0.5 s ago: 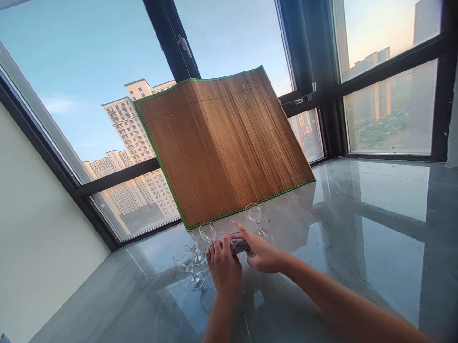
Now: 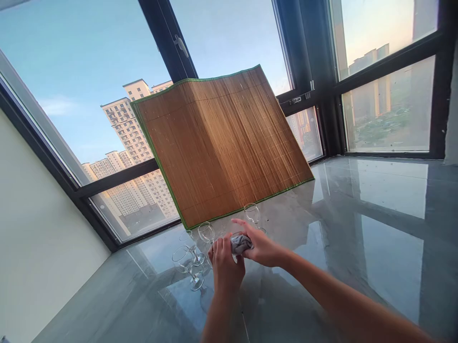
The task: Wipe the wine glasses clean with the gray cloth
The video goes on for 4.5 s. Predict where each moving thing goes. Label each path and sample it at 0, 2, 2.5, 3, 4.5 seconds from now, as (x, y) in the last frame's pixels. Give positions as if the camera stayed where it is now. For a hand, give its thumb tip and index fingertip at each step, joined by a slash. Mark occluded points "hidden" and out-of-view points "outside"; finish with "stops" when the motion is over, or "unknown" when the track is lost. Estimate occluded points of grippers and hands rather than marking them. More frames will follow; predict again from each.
gray cloth: (241, 244) (251, 293) (249, 298) (243, 297) (271, 292)
clear wine glass: (229, 247) hidden (240, 243) (244, 243) (264, 234)
clear wine glass: (187, 267) (187, 267) (187, 267) (187, 267) (211, 247)
right hand: (244, 255)/(231, 222) (257, 291)/(226, 261) (250, 298)/(222, 266) (245, 297)/(222, 289) (262, 263)/(255, 250)

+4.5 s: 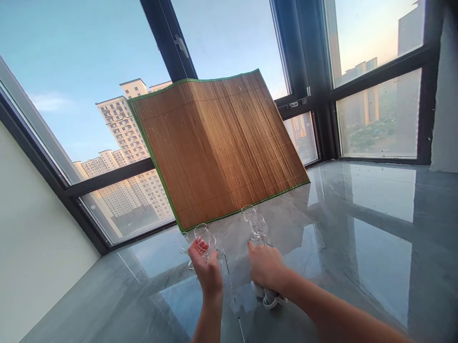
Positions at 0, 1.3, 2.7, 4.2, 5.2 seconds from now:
gray cloth: (268, 296) (268, 279) (247, 280) (233, 241) (236, 256)
clear wine glass: (208, 250) (220, 248) (220, 246) (222, 248) (227, 256)
left hand: (212, 249)/(200, 240) (225, 250)/(215, 239) (226, 247)/(211, 237) (223, 259)/(221, 238) (230, 269)/(233, 244)
right hand: (259, 266)/(252, 253) (255, 254)/(250, 246) (244, 253)/(233, 239) (237, 255)/(227, 223) (243, 269)/(229, 227)

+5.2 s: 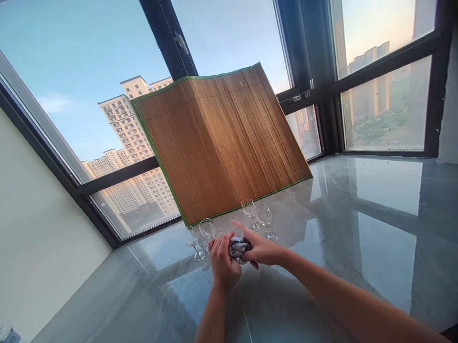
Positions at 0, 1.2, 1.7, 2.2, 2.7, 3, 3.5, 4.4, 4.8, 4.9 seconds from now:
gray cloth: (239, 248) (237, 240) (235, 230) (238, 257) (240, 244) (241, 245) (242, 245) (249, 239) (249, 254) hidden
clear wine glass: (230, 248) (224, 245) (208, 236) (210, 240) (222, 238) (224, 238) (227, 237) (241, 226) (241, 227) (244, 219)
left hand: (234, 260)/(236, 237) (233, 258)/(233, 233) (211, 246)/(209, 231) (214, 244)/(208, 230) (221, 241)/(220, 230) (232, 245)/(227, 231) (233, 244)/(231, 231) (211, 244)/(208, 243) (216, 241)/(208, 239) (218, 241)/(209, 238)
right hand: (245, 260)/(232, 221) (239, 241)/(234, 220) (243, 233)/(240, 214) (245, 253)/(235, 234) (239, 249)/(237, 227) (240, 254)/(236, 229) (240, 251)/(237, 233) (251, 243)/(250, 235) (255, 254)/(250, 251) (254, 257)/(248, 255)

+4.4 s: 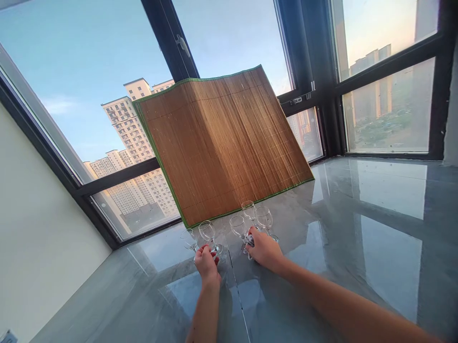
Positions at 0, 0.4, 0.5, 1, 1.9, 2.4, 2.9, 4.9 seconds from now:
gray cloth: (249, 242) (249, 257) hidden hidden hidden hidden (243, 246) (245, 235)
clear wine glass: (240, 230) (240, 231) (237, 216) stops
clear wine glass: (208, 234) (208, 234) (208, 234) (209, 236) (220, 236) (222, 236) (223, 237) hidden
left hand: (211, 247)/(207, 246) (216, 244)/(208, 242) (218, 244)/(208, 241) (218, 245)/(213, 239) (222, 241)/(221, 238) (225, 240)/(224, 238) (222, 246)/(214, 238) unknown
right hand: (252, 246)/(250, 238) (256, 258)/(250, 255) (254, 261)/(249, 259) (253, 260)/(252, 258) (251, 254)/(249, 247) (250, 253)/(249, 248) (247, 250)/(239, 234) (248, 229)/(246, 218)

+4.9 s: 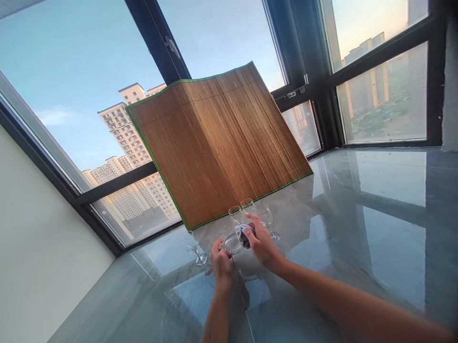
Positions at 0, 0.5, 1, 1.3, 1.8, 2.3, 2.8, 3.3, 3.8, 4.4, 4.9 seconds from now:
gray cloth: (245, 234) (244, 234) (238, 235) (232, 238) (237, 245) (239, 242) (239, 238) (238, 238) (239, 237) (242, 234) (239, 248)
clear wine glass: hidden hidden hidden (226, 245) (230, 247) (232, 246) (234, 244) (234, 243) (235, 241) (206, 236) (209, 242)
right hand: (247, 228)/(245, 217) (244, 234)/(241, 222) (241, 237)/(234, 221) (238, 242)/(230, 222) (238, 239)/(231, 223) (238, 239)/(234, 222) (238, 237)/(234, 220) (238, 234)/(234, 217) (242, 231)/(238, 218) (246, 225)/(241, 218) (238, 248)/(232, 230)

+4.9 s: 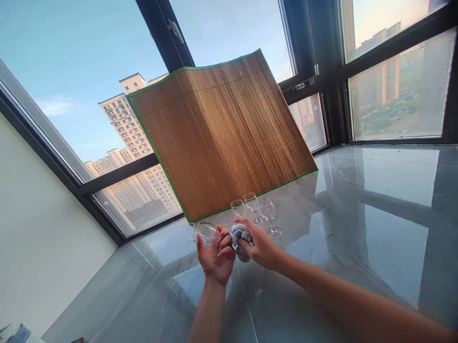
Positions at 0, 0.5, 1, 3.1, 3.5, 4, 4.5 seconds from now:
gray cloth: (241, 241) (241, 242) (243, 239) (253, 277) (245, 275) (245, 275) (246, 270)
clear wine glass: (211, 233) (212, 235) (211, 234) (230, 237) (229, 233) (230, 233) (237, 227)
left hand: (201, 233)/(217, 228) (203, 234)/(217, 230) (204, 231)/(218, 230) (201, 244)/(187, 249) (204, 246)/(189, 246) (207, 245)/(196, 241) unknown
right hand: (241, 241)/(235, 223) (240, 240)/(236, 227) (242, 243)/(238, 223) (242, 269)/(231, 256) (244, 276)/(230, 257) (244, 274)/(236, 262) (244, 263)/(242, 255)

